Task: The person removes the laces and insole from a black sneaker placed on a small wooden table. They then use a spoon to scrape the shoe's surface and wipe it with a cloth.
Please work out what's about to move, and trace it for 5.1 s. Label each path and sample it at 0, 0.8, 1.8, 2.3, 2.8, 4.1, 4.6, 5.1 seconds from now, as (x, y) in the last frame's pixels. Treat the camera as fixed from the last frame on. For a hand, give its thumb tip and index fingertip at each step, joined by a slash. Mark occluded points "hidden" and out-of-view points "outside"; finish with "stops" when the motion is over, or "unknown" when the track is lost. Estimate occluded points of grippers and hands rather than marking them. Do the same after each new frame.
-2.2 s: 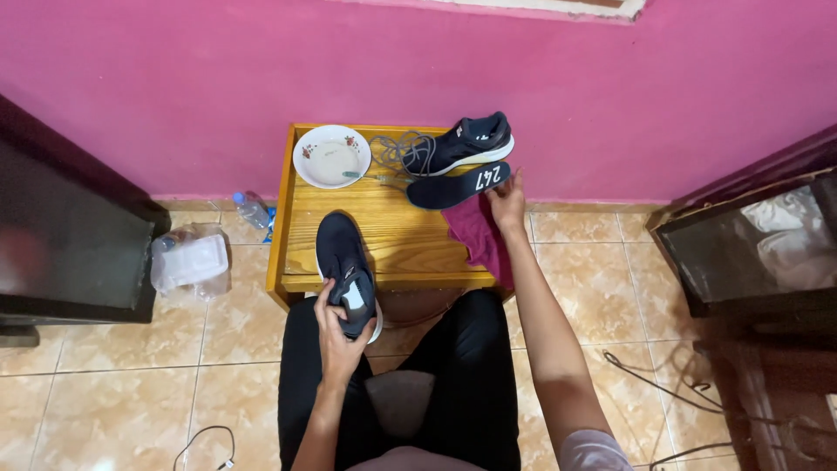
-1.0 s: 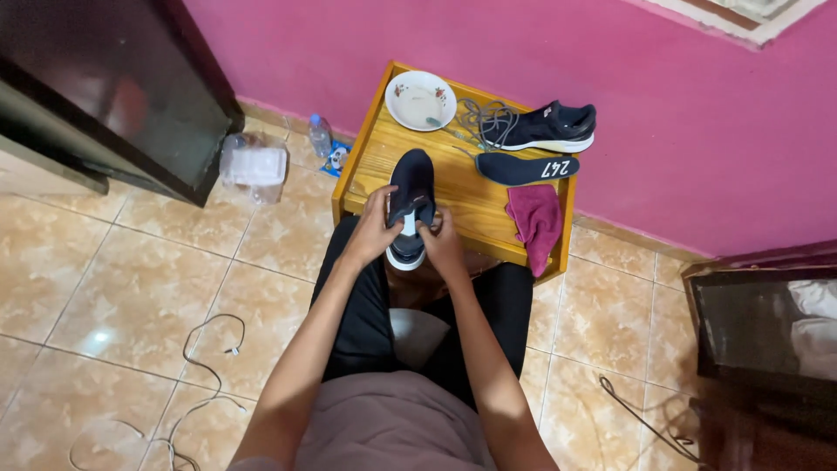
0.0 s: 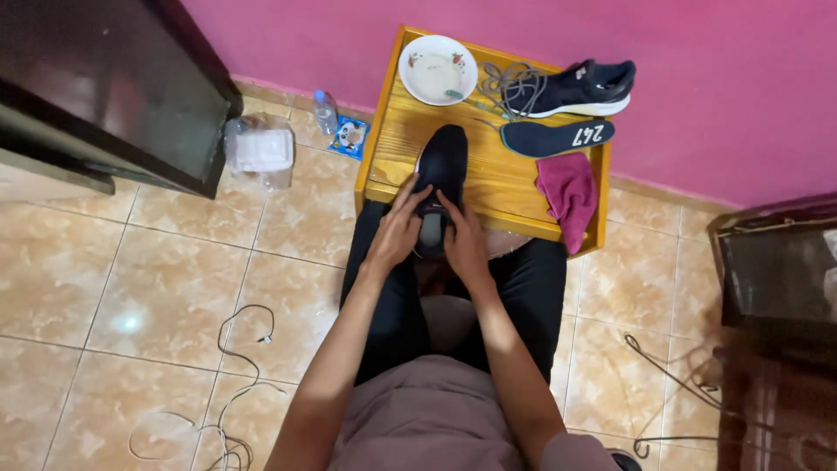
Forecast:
black sneaker without laces: (441, 183) (470, 204) (468, 197) (461, 194) (458, 198) (456, 198) (457, 197) (454, 209)
toothbrush with green head: (472, 102) (472, 102) (472, 102) (472, 102) (468, 101) (452, 86) stops
left hand: (414, 218)/(435, 186) (467, 241)/(456, 197) (439, 236)/(456, 205) (455, 231)/(447, 204) (446, 228)/(438, 200) (450, 228)/(441, 196) (436, 235)/(443, 195) (430, 212)/(430, 187)
right hand: (452, 230)/(437, 192) (494, 236)/(476, 203) (477, 230)/(477, 205) (462, 235)/(469, 204) (486, 123)/(481, 104) (472, 92)/(477, 90) (464, 96)/(463, 100) (464, 96)/(468, 101)

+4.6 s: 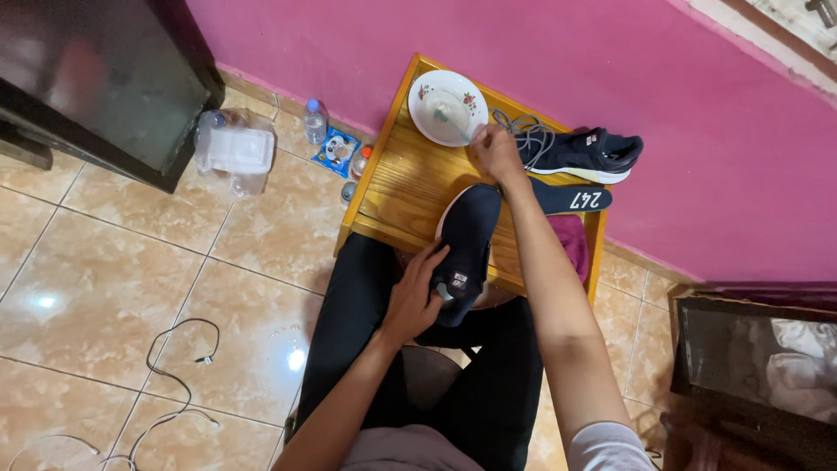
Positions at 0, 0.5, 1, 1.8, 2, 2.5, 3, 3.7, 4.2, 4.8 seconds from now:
black sneaker without laces: (464, 249) (455, 256) (425, 234) (442, 190) (441, 189) (445, 188) (447, 187) stops
toothbrush with green head: (458, 127) (460, 124) (459, 125) (469, 123) (470, 120) (469, 121) (478, 212) (465, 231) (440, 232) (456, 232)
left hand: (435, 284)/(451, 244) (430, 256)/(432, 229) (401, 249)/(375, 234) (401, 185)/(403, 173) (393, 181)/(397, 174) (410, 190)/(411, 178) (404, 185)/(401, 179) (399, 181)/(393, 174) stops
right hand: (476, 138)/(474, 142) (477, 138)/(479, 143) (474, 142)/(477, 140) (478, 141)/(483, 132) (482, 136)/(482, 133) (482, 132)/(481, 132) (482, 251)/(478, 241) (462, 262)/(461, 256) (442, 272)/(438, 268) (458, 266)/(455, 259)

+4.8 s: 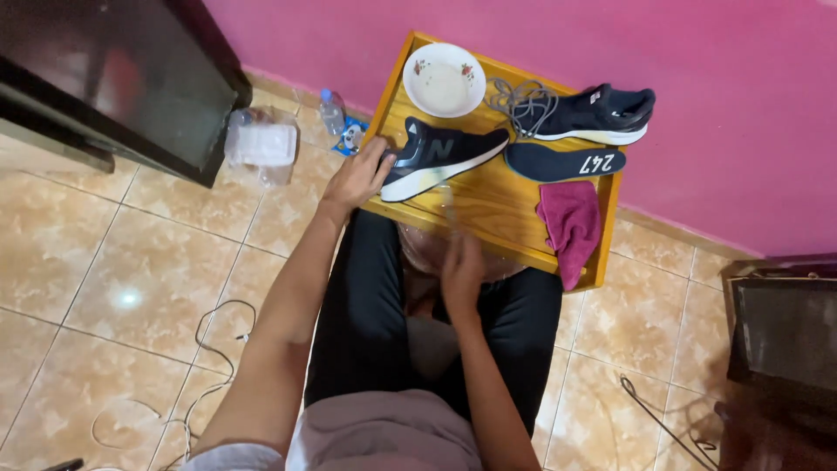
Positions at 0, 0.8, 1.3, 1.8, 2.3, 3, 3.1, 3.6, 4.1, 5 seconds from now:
toothbrush with green head: (447, 207) (506, 187) (521, 176) (505, 164) (482, 188) (409, 214) (431, 204) (403, 215) (397, 218) (446, 205)
right hand: (452, 241)/(449, 235) (509, 225)/(507, 208) (521, 208)/(523, 197) (511, 199)/(508, 186) (490, 216)/(484, 216) (424, 251)/(419, 231) (438, 242)/(435, 226) (416, 253)/(410, 238) (412, 253)/(408, 243) (451, 245)/(451, 229)

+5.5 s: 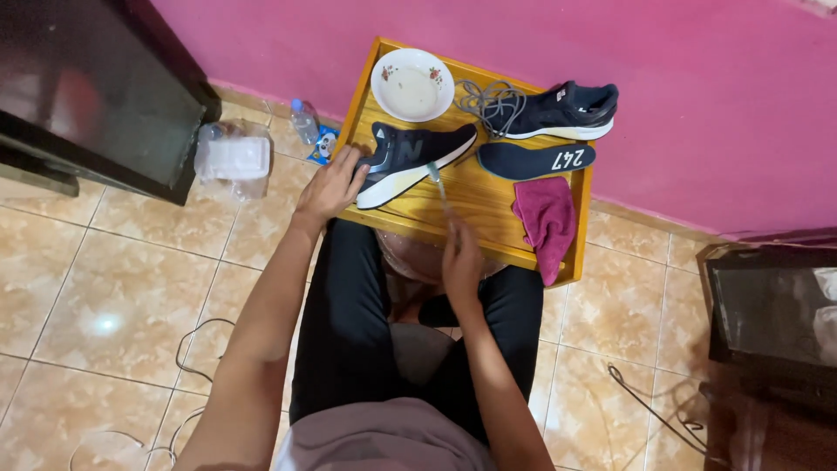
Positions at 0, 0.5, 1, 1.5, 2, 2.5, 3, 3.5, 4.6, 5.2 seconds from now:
toothbrush with green head: (442, 195) (429, 208) (450, 190) (468, 172) (476, 169) (403, 210) (388, 216) (381, 215) (425, 204) (380, 233)
right hand: (454, 232)/(450, 217) (437, 238)/(437, 225) (457, 225)/(461, 217) (479, 213)/(476, 202) (480, 205)/(477, 193) (412, 244)/(409, 242) (402, 256)/(401, 247) (392, 253)/(389, 239) (431, 239)/(430, 226) (397, 263)/(390, 243)

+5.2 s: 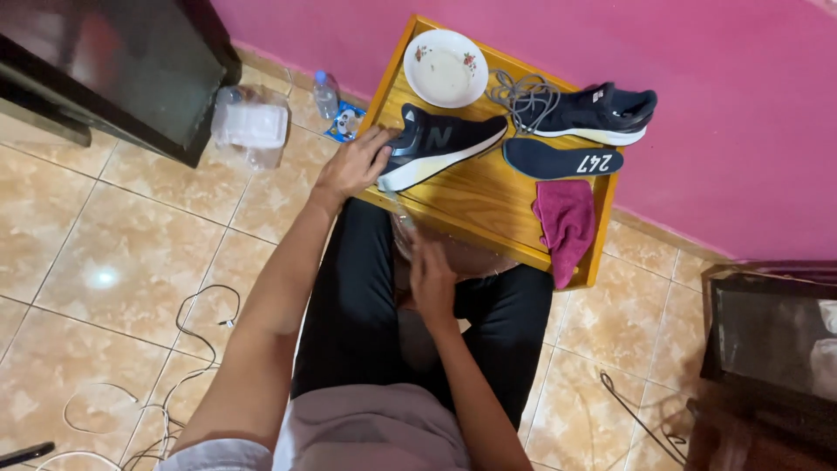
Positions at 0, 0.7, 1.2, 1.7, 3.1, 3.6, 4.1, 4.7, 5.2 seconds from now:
toothbrush with green head: (403, 216) (404, 212) (434, 195) (423, 192) (436, 191) (503, 159) (519, 147) (496, 166) (500, 173)
left hand: (388, 149)/(400, 134) (388, 151)/(392, 141) (384, 148)/(387, 139) (390, 150)/(389, 139) (392, 150)/(391, 142) (392, 153)/(390, 147) stops
right hand: (417, 248)/(412, 227) (425, 239)/(418, 235) (444, 231)/(442, 229) (442, 231)/(439, 230) (455, 232)/(452, 223) (509, 197)/(509, 183) (516, 186)/(516, 174) (491, 201)/(490, 195) (498, 209)/(496, 205)

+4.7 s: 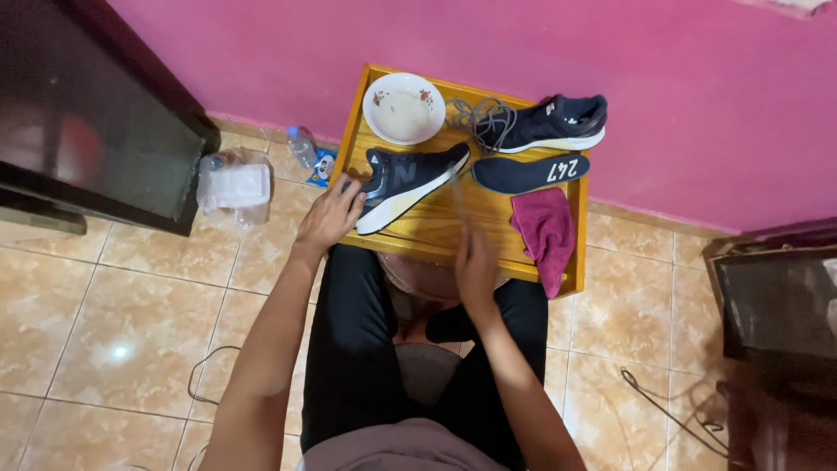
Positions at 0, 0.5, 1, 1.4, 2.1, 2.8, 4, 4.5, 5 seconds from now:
toothbrush with green head: (459, 195) (465, 201) (471, 183) (475, 166) (423, 225) (368, 252) (394, 233) (431, 222) (425, 230)
right hand: (460, 229)/(459, 223) (468, 235)/(467, 231) (475, 220)/(474, 205) (478, 207)/(478, 190) (431, 261)/(426, 250) (390, 284)/(383, 265) (407, 272)/(404, 252) (437, 255)/(436, 244) (430, 257)/(434, 249)

